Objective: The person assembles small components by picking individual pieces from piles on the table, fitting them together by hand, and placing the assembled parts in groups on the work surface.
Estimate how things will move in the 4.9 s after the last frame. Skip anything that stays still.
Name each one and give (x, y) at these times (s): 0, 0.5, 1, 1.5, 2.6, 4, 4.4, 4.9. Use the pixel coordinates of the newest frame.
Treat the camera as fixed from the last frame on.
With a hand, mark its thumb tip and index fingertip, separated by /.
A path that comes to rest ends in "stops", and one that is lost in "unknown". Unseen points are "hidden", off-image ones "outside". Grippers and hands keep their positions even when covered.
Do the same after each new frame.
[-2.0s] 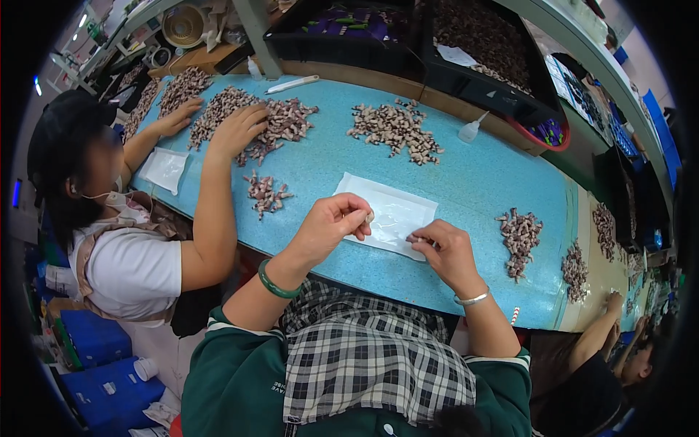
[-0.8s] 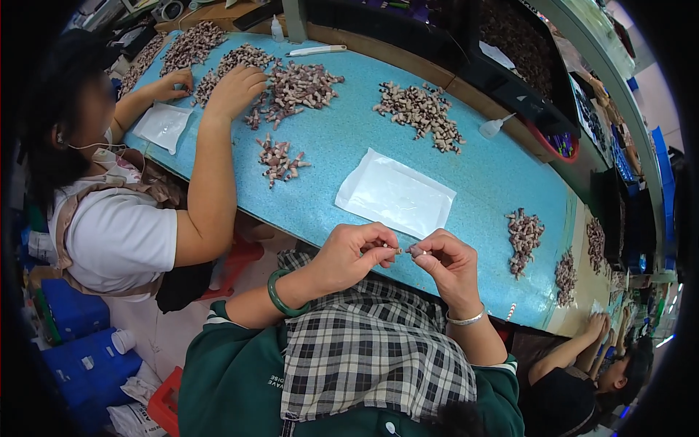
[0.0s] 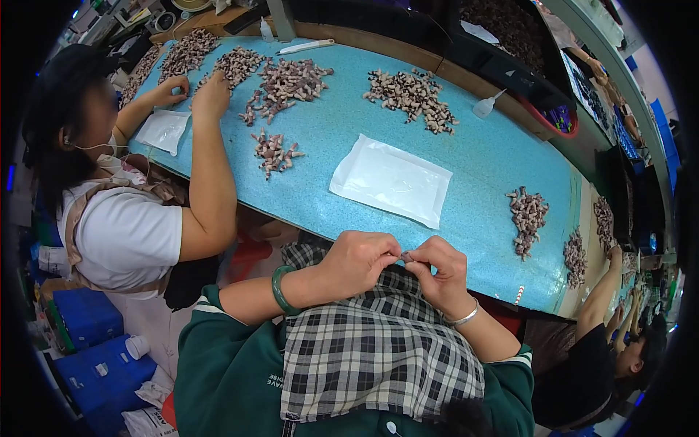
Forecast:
small beige figurine limb: (395, 257) (396, 265) (397, 281) (401, 281) hidden hidden hidden hidden
small mauve figurine body: (407, 258) (410, 269) (406, 282) (409, 282) hidden hidden hidden hidden
small beige figurine limb: hidden hidden hidden hidden hidden (397, 158) (359, 198) (382, 215)
small mauve figurine body: hidden hidden hidden hidden (501, 230) (437, 205) (413, 191) (410, 218)
left hand: (394, 259)/(394, 253) (401, 271)/(385, 273) (398, 288)/(382, 287) (399, 287)/(382, 287) (351, 141)/(355, 139) (389, 157)/(390, 155) (352, 200)/(353, 196) (374, 220)/(379, 215)
right hand: (409, 263)/(409, 256) (409, 274)/(409, 268) (405, 289)/(406, 284) (406, 289)/(409, 285) (498, 234)/(505, 232) (437, 212)/(438, 206) (415, 198)/(418, 192) (410, 223)/(408, 218)

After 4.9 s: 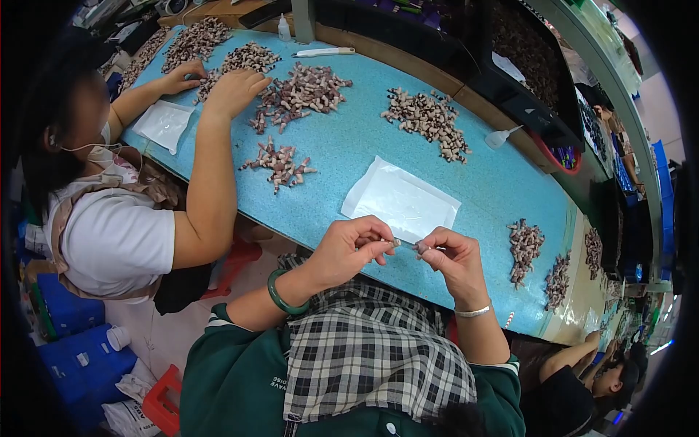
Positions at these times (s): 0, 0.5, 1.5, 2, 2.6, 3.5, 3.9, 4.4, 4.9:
small beige figurine limb: (393, 243) (399, 264) (406, 286) (404, 297) (402, 302) (372, 243) hidden hidden hidden
small mauve figurine body: (422, 248) (417, 265) (418, 289) (413, 301) (411, 304) (382, 245) hidden hidden hidden
small mauve figurine body: hidden hidden hidden hidden hidden hidden hidden (498, 256) (474, 247)
left hand: (385, 246)/(390, 241) (393, 264)/(397, 262) (408, 291)/(401, 287) (406, 304)/(388, 305) (404, 310)/(387, 309) (369, 241)/(361, 257) (257, 152)/(269, 152) (404, 162)/(410, 155) (427, 150)/(434, 148)
right hand: (421, 253)/(418, 247) (415, 271)/(417, 265) (418, 294)/(418, 288) (408, 308)/(417, 302) (408, 311)/(414, 306) (442, 284)/(451, 271) (503, 271)/(514, 266) (502, 260)/(504, 255) (481, 248)/(482, 241)

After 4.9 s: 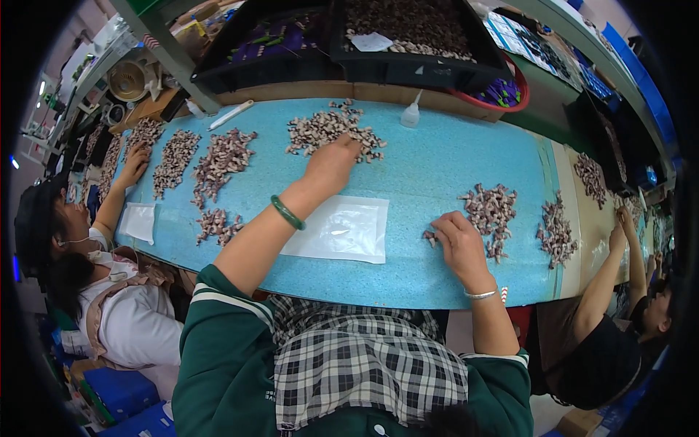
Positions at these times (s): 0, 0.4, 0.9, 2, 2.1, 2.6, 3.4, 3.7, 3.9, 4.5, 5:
small beige figurine limb: hidden (346, 168) (329, 233) (314, 264) (322, 270) (332, 285) (346, 302) (351, 310) (354, 316) (361, 320) (351, 307)
small mauve figurine body: (430, 236) (432, 235) (424, 236) (345, 257) (343, 269) (348, 283) (362, 300) (363, 310) (364, 315) (369, 318) (361, 309)
left hand: (346, 160)/(353, 156) (343, 169)/(346, 162) (326, 236)/(326, 230) (310, 269)/(313, 265) (319, 274)/(323, 269) (331, 288)/(335, 285) (347, 308)/(343, 304) (352, 318)/(341, 317) (355, 324)/(342, 325) (361, 328)/(346, 329) (351, 312)/(342, 316)
right hand: (438, 234)/(436, 227) (435, 240)/(436, 233) (423, 242)/(424, 236) (344, 261)/(343, 256) (343, 273)/(341, 268) (350, 288)/(350, 282) (361, 304)/(362, 300) (360, 316)/(362, 309) (363, 321)/(365, 316) (366, 326)/(371, 320) (365, 317)/(362, 305)

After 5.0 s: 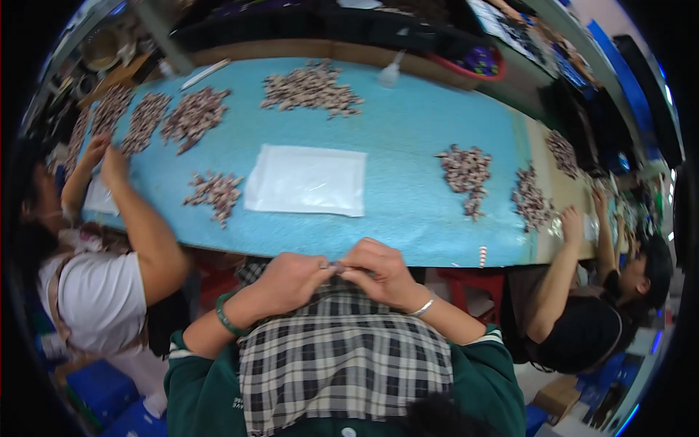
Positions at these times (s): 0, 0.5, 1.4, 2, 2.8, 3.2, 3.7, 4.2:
small beige figurine limb: hidden hidden hidden (298, 187) (285, 217) (307, 230) (314, 242) (318, 251)
small mauve figurine body: hidden hidden (412, 199) (356, 191) (324, 199) (330, 225) (330, 238) (339, 247)
left hand: (329, 270)/(319, 277) (183, 184)/(194, 182) (326, 121)/(332, 113) (298, 190)/(300, 186) (283, 222)/(285, 217) (304, 232)/(309, 229) (309, 245)/(312, 240) (320, 252)/(321, 249)
right hand: (344, 275)/(341, 261) (480, 213)/(476, 206) (416, 206)/(417, 199) (359, 198)/(359, 192) (322, 204)/(321, 202) (330, 230)/(327, 225) (333, 246)/(331, 238) (340, 253)/(338, 246)

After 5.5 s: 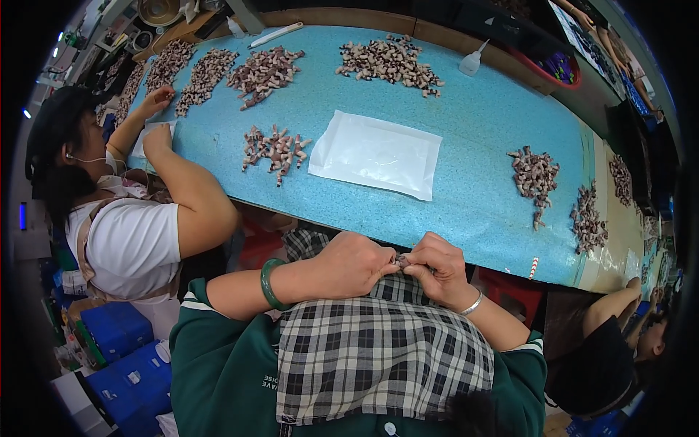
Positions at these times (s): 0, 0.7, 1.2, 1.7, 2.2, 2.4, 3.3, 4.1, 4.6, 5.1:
small mauve figurine body: (403, 261) (303, 155) hidden hidden hidden hidden hidden hidden hidden hidden
small beige figurine limb: hidden hidden hidden hidden (393, 102) (382, 137) (343, 182) (370, 206) (376, 222) (387, 245)
small mauve figurine body: hidden hidden (531, 219) (461, 194) (463, 194) (437, 185) (389, 166) (389, 208) (395, 225) (400, 245)
left hand: (395, 270)/(376, 269) (291, 165)/(300, 181) (287, 124)/(293, 123) (408, 93)/(404, 83) (395, 106)/(394, 105) (384, 140)/(384, 138) (341, 186)/(343, 180) (369, 209)/(372, 205) (377, 226)/(377, 224) (388, 249)/(372, 254)
right hand: (403, 268)/(407, 262) (507, 221)/(506, 210) (525, 219)/(529, 214) (463, 198)/(465, 192) (463, 201)/(463, 195) (440, 192)/(439, 185) (390, 173)/(390, 166) (390, 217)/(389, 208) (394, 230)/(394, 223) (398, 252)/(399, 246)

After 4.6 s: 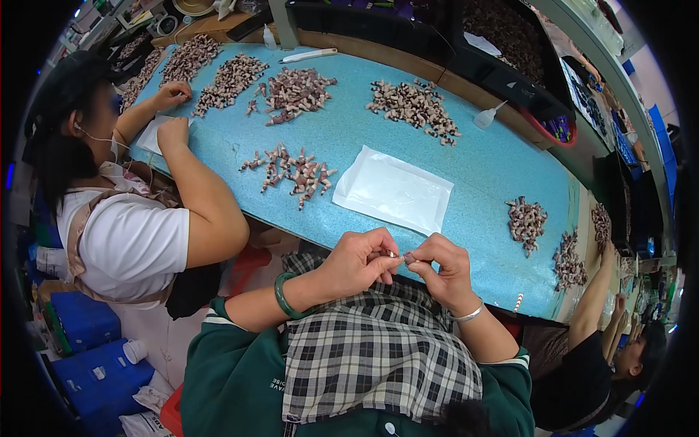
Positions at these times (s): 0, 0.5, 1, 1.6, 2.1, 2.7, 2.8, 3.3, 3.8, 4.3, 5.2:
small beige figurine limb: (394, 256) (400, 276) (399, 285) (400, 285) (394, 277) hidden hidden hidden hidden hidden hidden
small mauve figurine body: (411, 259) (411, 277) (408, 290) (409, 288) (405, 281) hidden hidden hidden hidden hidden hidden
small beige figurine limb: hidden hidden hidden hidden hidden hidden hidden hidden (418, 138) (396, 204) (361, 216)
small mauve figurine body: hidden hidden hidden hidden hidden hidden hidden (471, 237) (469, 235) (436, 225) (409, 209)
left hand: (395, 259)/(395, 257) (402, 280)/(385, 283) (402, 291)/(382, 299) (401, 291)/(384, 300) (393, 282)/(378, 294) (257, 153)/(269, 155) (283, 149)/(294, 149) (416, 136)/(421, 132) (411, 138)/(417, 133) (396, 206)/(396, 210) (363, 223)/(363, 217)
right hand: (409, 263)/(410, 258) (409, 283)/(410, 278) (408, 296)/(412, 291) (408, 295)/(412, 291) (406, 288)/(408, 281) (506, 234)/(511, 227) (507, 235)/(513, 228) (474, 240)/(474, 237) (471, 241)/(474, 237) (437, 231)/(435, 225) (411, 217)/(410, 212)

